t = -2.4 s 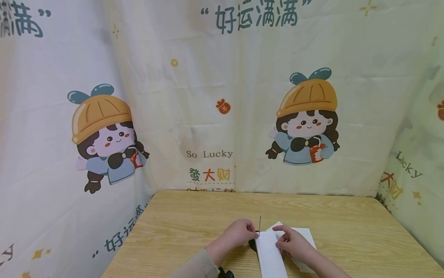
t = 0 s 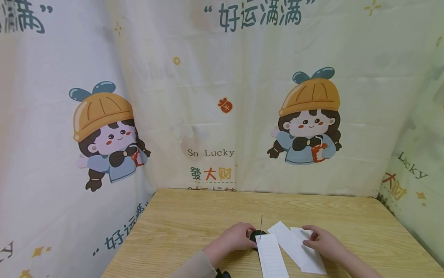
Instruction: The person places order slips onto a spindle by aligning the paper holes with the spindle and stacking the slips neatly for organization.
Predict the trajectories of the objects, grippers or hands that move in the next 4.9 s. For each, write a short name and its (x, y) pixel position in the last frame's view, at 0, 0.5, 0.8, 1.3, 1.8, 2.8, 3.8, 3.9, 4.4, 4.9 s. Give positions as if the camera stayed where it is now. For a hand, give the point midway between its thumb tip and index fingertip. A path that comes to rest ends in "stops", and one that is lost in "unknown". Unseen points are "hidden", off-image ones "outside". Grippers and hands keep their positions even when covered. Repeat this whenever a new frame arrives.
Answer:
white lined order slip: (291, 244) (291, 244) (291, 244) (291, 244) (293, 243) (297, 235) (301, 234) (303, 233) (306, 229) (305, 224)
right hand: (304, 238) (301, 235) (292, 232) (284, 231) (283, 233) (283, 231) (289, 226) (289, 225) (293, 221) (295, 217)

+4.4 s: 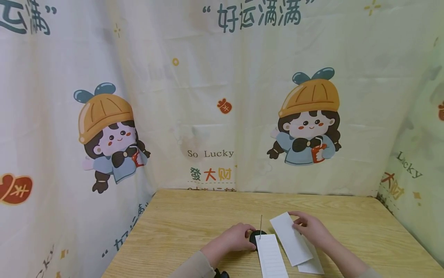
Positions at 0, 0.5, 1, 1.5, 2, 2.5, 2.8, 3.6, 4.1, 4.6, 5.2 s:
white lined order slip: (291, 239) (292, 235) (290, 234) (287, 234) (287, 233) (281, 233) (279, 234) (276, 235) (274, 237) stops
left hand: (256, 243) (256, 243) (257, 243) (257, 243) (255, 235) (257, 221) (261, 217) stops
right hand: (292, 223) (294, 219) (293, 218) (290, 218) (292, 216) (287, 216) (286, 217) (281, 218) stops

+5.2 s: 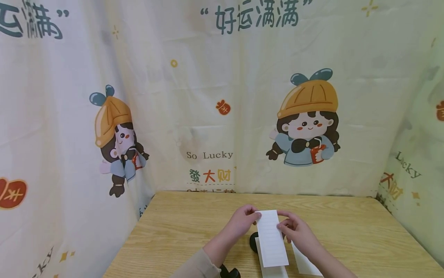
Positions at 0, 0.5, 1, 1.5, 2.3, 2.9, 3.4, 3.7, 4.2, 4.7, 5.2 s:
white lined order slip: (271, 238) (271, 238) (272, 238) (273, 240) (273, 244) (273, 249) (273, 253) (272, 256) (271, 258) stops
left hand: (262, 217) (259, 217) (259, 217) (259, 219) (259, 225) (259, 228) (259, 233) (258, 236) (257, 241) (257, 243) (256, 244)
right hand: (278, 221) (278, 222) (278, 221) (278, 223) (277, 228) (277, 233) (277, 238) (277, 240) (276, 246) stops

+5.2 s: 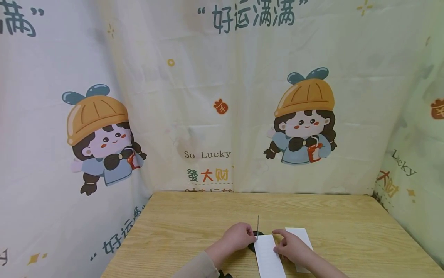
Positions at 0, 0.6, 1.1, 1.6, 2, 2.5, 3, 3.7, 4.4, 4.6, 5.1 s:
white lined order slip: (301, 236) (301, 236) (301, 236) (301, 236) (301, 236) (301, 236) (294, 235) (289, 240) (295, 238) (295, 239) (292, 238)
right hand: (273, 245) (274, 246) (288, 242) (300, 237) (303, 235) (304, 237) (304, 240) (304, 242) (309, 233) (309, 232) (307, 229)

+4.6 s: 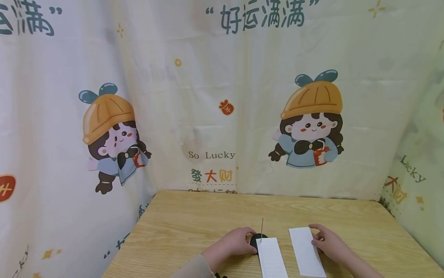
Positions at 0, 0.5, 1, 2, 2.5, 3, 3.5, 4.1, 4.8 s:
white lined order slip: (307, 252) (305, 251) (308, 247) (310, 247) (306, 252) (302, 249) (298, 247) (292, 245) (285, 248)
right hand: (313, 236) (312, 234) (311, 230) (308, 226) (306, 225) (302, 222) (298, 220) (293, 219) (286, 221)

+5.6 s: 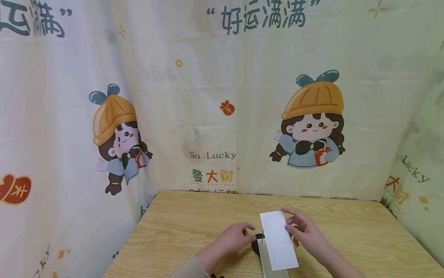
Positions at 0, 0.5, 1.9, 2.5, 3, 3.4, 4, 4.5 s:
left hand: (256, 238) (256, 230) (265, 219) stops

